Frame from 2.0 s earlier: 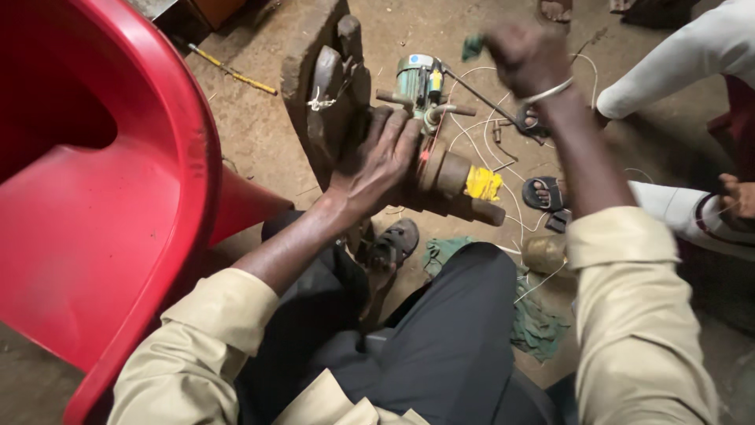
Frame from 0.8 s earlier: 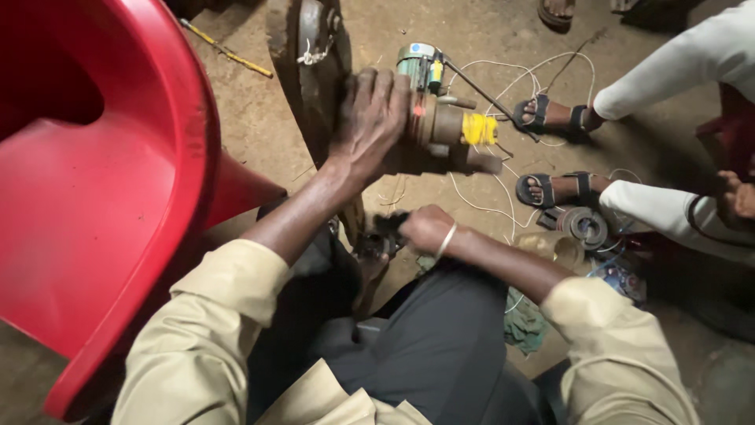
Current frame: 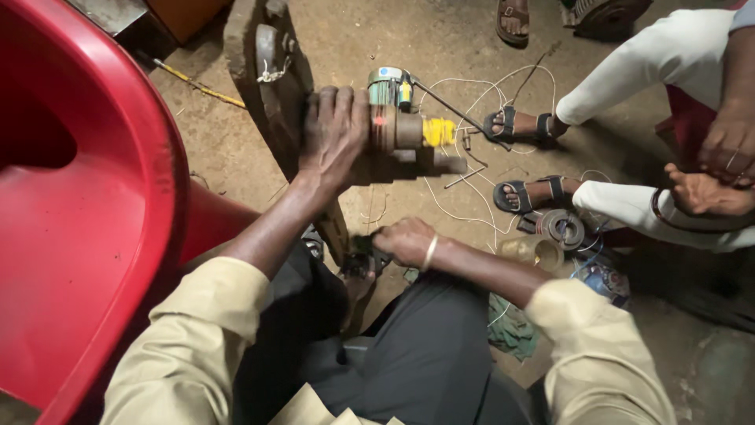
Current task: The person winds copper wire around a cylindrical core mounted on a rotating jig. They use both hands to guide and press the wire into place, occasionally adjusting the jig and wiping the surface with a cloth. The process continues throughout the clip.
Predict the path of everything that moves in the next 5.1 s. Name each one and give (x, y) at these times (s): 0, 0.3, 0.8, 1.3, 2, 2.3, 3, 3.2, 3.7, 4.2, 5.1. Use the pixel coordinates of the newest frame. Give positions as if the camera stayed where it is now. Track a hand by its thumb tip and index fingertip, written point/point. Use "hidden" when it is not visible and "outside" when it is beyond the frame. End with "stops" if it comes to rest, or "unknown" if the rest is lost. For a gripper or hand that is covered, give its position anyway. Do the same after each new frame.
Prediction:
green cloth scrap: (365, 246) (423, 64) (364, 246) (409, 125) (414, 92) (402, 144) (382, 239) (378, 260) (425, 113) (366, 235) (375, 233)
wooden winding jig with yellow-taped core: (321, 116) (340, 127) (323, 122) (336, 162) (332, 163) (325, 152) (336, 163) (336, 145) (334, 157) (328, 139) (342, 140)
copper wire: (377, 125) (396, 152) (381, 135) (393, 188) (390, 186) (387, 164) (400, 180) (401, 152) (398, 171) (396, 149) (402, 142)
left hand: (359, 116)/(360, 93) (368, 149)/(380, 116) (358, 138)/(361, 105) (369, 183)/(379, 149) (365, 180)/(374, 148) (359, 164)/(363, 131) (371, 179)/(376, 143) (371, 148)/(376, 115) (372, 168)/(377, 135) (368, 164)/(385, 119) (375, 152)/(385, 119)
right hand: (387, 239)/(381, 232) (448, 61)/(443, 56) (384, 246)/(372, 237) (421, 129)/(417, 125) (428, 96)/(424, 89) (387, 230)/(383, 225) (410, 174)/(403, 163) (397, 262)/(387, 256) (428, 113)/(427, 108) (387, 257)/(395, 256) (394, 253)/(400, 256)

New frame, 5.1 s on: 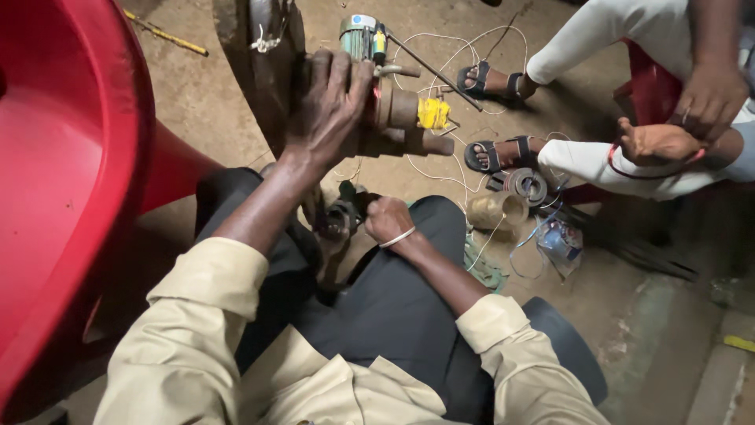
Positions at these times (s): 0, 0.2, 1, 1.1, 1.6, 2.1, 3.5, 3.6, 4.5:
green cloth scrap: (349, 192) (354, 191) (403, 71) (415, 38) (346, 198) (412, 36) (341, 233) (342, 205) (342, 197)
wooden winding jig with yellow-taped core: (316, 85) (303, 79) (324, 108) (318, 110) (308, 84) (315, 108) (305, 80) (310, 81) (301, 89)
copper wire: (376, 97) (370, 85) (375, 121) (376, 129) (376, 111) (381, 136) (371, 97) (372, 92) (362, 93)
left hand: (351, 100)/(362, 63) (343, 83)/(348, 47) (353, 117)/(362, 81) (352, 127)/(358, 90) (346, 95)/(351, 55) (356, 125)/(364, 87) (345, 80)/(349, 49) (348, 82)/(352, 52) (341, 86)/(341, 55)
right hand: (369, 213)/(375, 215) (370, 207)/(375, 209) (424, 72)/(426, 66) (424, 43)/(428, 37) (356, 201)/(352, 197) (426, 39)/(427, 36) (369, 232)/(361, 225) (379, 203)/(371, 194) (379, 194)/(377, 188)

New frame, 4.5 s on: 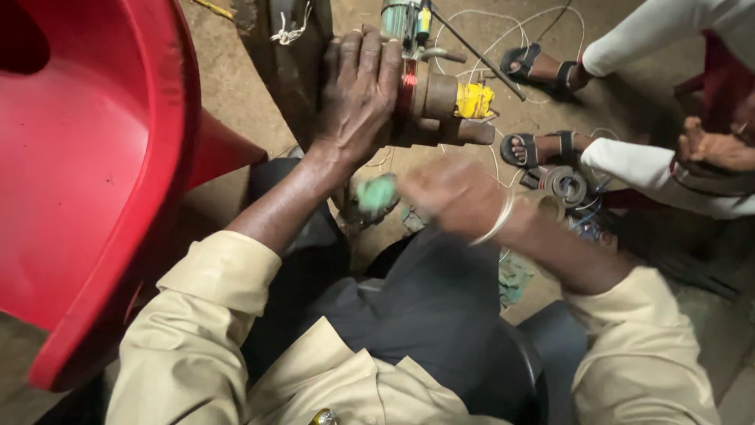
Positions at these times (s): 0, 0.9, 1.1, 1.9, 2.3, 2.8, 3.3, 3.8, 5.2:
green cloth scrap: (376, 194) (371, 200) (371, 148) (418, 75) (441, 41) (374, 173) (368, 164) (364, 162) (361, 168)
wooden winding jig with yellow-taped core: (342, 73) (342, 84) (304, 92) (311, 81) (349, 106) (348, 75) (335, 61) (335, 63) (328, 66)
copper wire: (408, 83) (406, 97) (400, 106) (374, 96) (413, 128) (404, 101) (395, 80) (395, 82) (383, 83)
left hand: (385, 73)/(389, 38) (380, 98)/(388, 57) (360, 106)/(372, 75) (363, 106)/(374, 64) (384, 124)/(402, 84) (388, 102)/(408, 54) (375, 77)/(402, 40) (377, 74)/(402, 39) (372, 83)/(385, 40)
right hand: (416, 194)/(414, 187) (395, 214)/(393, 208) (420, 137)/(411, 125) (391, 220)/(389, 212) (466, 45)/(461, 38) (393, 193)/(387, 182) (387, 193)/(381, 177) (376, 186)/(373, 177) (371, 204)/(375, 185)

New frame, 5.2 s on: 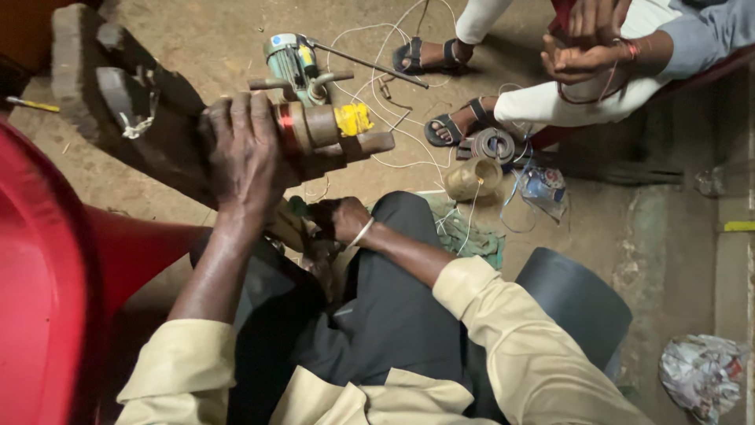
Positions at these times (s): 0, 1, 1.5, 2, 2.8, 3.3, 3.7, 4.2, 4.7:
green cloth scrap: (300, 207) (336, 221) (348, 125) (328, 242) (321, 234) (338, 95) (321, 237) (340, 105) (312, 223)
wooden winding jig with yellow-taped core: (212, 132) (277, 133) (269, 155) (268, 139) (250, 139) (257, 142) (247, 127) (251, 139) (256, 129)
copper wire: (285, 124) (330, 130) (352, 150) (337, 135) (331, 133) (335, 139) (327, 122) (334, 135) (322, 127)
left hand: (262, 131)/(254, 91) (305, 132)/(301, 93) (311, 155)/(306, 118) (305, 142)/(303, 103) (293, 142)/(283, 99) (302, 147)/(294, 106) (290, 129)/(281, 89) (299, 146)/(289, 102) (299, 132)/(290, 92)
right hand: (323, 234)/(319, 216) (369, 207)/(360, 200) (359, 128)/(341, 117) (347, 237)/(346, 230) (342, 238)/(336, 233) (339, 96)/(330, 90) (346, 240)/(341, 236) (335, 105)/(328, 97) (348, 203)/(339, 199)

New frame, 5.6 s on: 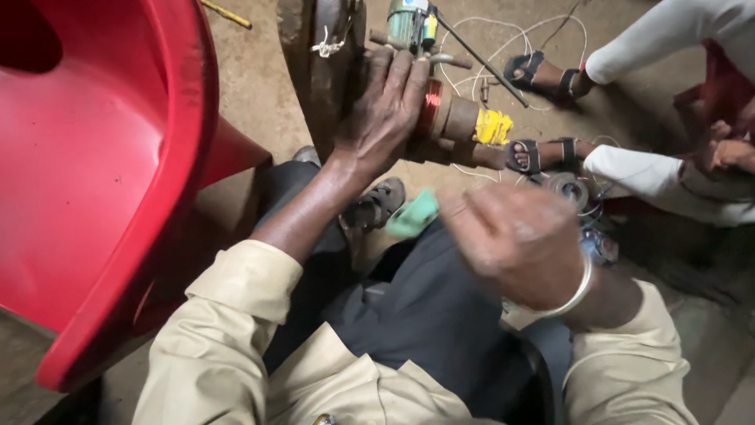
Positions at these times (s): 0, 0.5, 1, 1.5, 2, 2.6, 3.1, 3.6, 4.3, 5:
green cloth scrap: (413, 215) (364, 346) (482, 29) hidden hidden (396, 197) (476, 39) (394, 199) (423, 143) (464, 63)
wooden winding jig with yellow-taped core: (370, 85) (372, 87) (392, 116) (368, 73) (366, 72) (387, 73) (397, 101) (379, 76) (378, 86) (397, 94)
copper wire: (432, 103) (434, 101) (450, 146) (402, 109) (401, 102) (442, 87) (457, 126) (440, 92) (437, 112) (458, 119)
left hand: (407, 95)/(415, 56) (409, 89)/(415, 51) (429, 133)/(451, 98) (402, 95)/(428, 60) (404, 105)/(429, 61) (416, 83)/(434, 39) (433, 119)/(450, 79) (421, 86)/(432, 41) (418, 104)/(435, 60) (436, 109)/(455, 71)
right hand: (454, 208)/(446, 193) (388, 344)/(382, 329) (512, 30)/(513, 25) (417, 152)/(410, 140) (409, 146)/(401, 132) (421, 217)/(422, 214) (501, 42)/(501, 36) (413, 218)/(415, 213) (430, 135)/(416, 125) (479, 60)/(474, 45)

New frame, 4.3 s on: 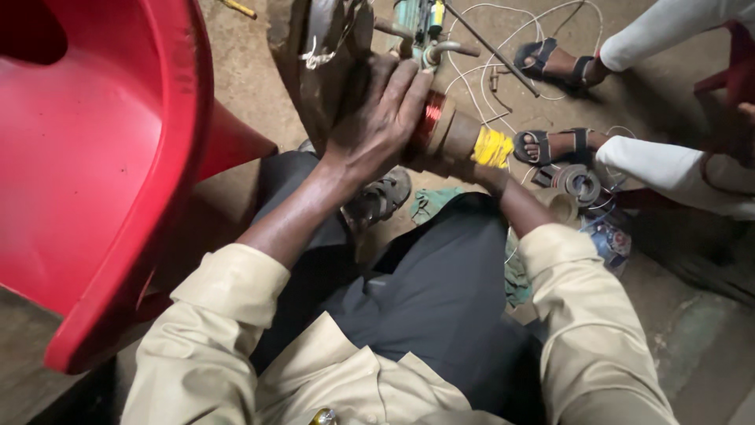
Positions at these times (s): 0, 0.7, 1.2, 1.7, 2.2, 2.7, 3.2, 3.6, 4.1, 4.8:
green cloth scrap: (415, 147) (453, 69) (400, 180) (391, 223) (370, 249) (394, 205) (428, 154) (449, 124) (469, 95) (454, 111)
wooden winding jig with yellow-taped core: (366, 94) (385, 103) (370, 87) (383, 86) (373, 81) (379, 87) (381, 100) (385, 74) (386, 110) (400, 97)
copper wire: (432, 114) (448, 125) (432, 105) (446, 102) (439, 94) (445, 104) (445, 124) (447, 89) (445, 135) (441, 122)
left hand: (406, 111)/(421, 69) (424, 117)/(442, 80) (407, 101)/(423, 57) (418, 104)/(434, 58) (412, 93)/(424, 48) (418, 100)/(433, 57) (422, 115)/(439, 74) (424, 88)/(435, 41) (424, 129)/(444, 89) (440, 113)/(452, 68)
right hand: (425, 137)/(411, 127) (468, 66)/(462, 51) (410, 192)/(396, 179) (406, 234)/(407, 228) (377, 260)/(385, 256) (433, 209)/(431, 196) (433, 153)/(428, 135) (415, 217)/(413, 210) (481, 99)/(475, 91) (498, 113)/(494, 103)

